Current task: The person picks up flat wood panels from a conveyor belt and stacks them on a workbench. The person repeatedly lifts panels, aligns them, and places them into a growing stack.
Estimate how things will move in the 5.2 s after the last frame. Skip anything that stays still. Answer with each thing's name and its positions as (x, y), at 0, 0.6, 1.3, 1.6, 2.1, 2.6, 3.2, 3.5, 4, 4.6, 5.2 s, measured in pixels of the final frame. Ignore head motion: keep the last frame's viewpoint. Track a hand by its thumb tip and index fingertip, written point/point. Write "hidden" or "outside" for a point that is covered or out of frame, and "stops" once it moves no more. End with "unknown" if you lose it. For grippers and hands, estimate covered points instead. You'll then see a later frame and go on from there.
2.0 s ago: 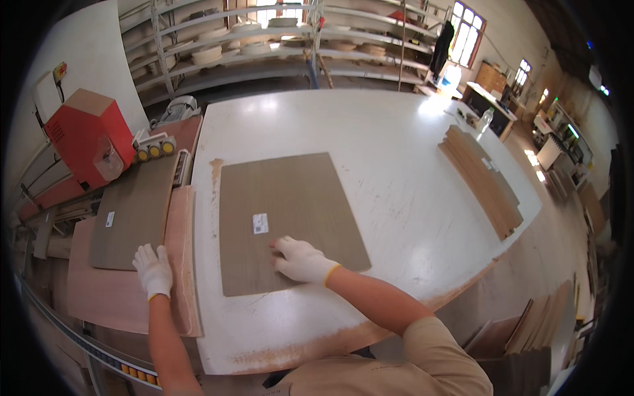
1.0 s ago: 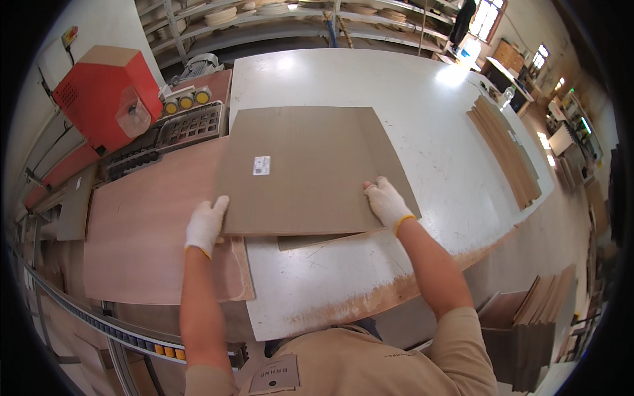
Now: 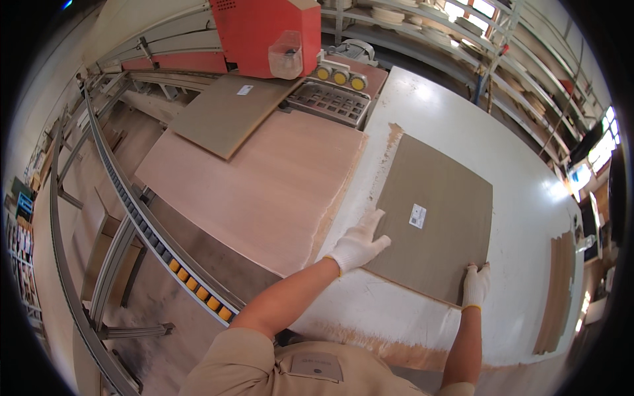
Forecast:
grey-brown labeled wood panel: (233, 111) (284, 124) (373, 164) (427, 211) (434, 231) (436, 223) (440, 216) (443, 211) (441, 219) (449, 227) (454, 231)
left hand: (385, 240)/(377, 210) (304, 182)/(291, 172) (284, 147)/(291, 158) (342, 204)/(340, 209) (380, 223)/(367, 202) (388, 225)/(375, 199) (398, 228)/(387, 200) (398, 229)/(389, 200) (398, 228)/(386, 200) (397, 248)/(397, 219) (261, 155)/(246, 150)
right hand: (472, 265)/(487, 263) (357, 195)/(370, 184) (415, 198)/(417, 204) (461, 251)/(458, 258) (469, 268)/(480, 261) (471, 267)/(483, 262) (480, 261)/(489, 257) (483, 258)/(490, 255) (479, 261)/(485, 254) (487, 270)/(496, 265) (494, 275)/(504, 268)

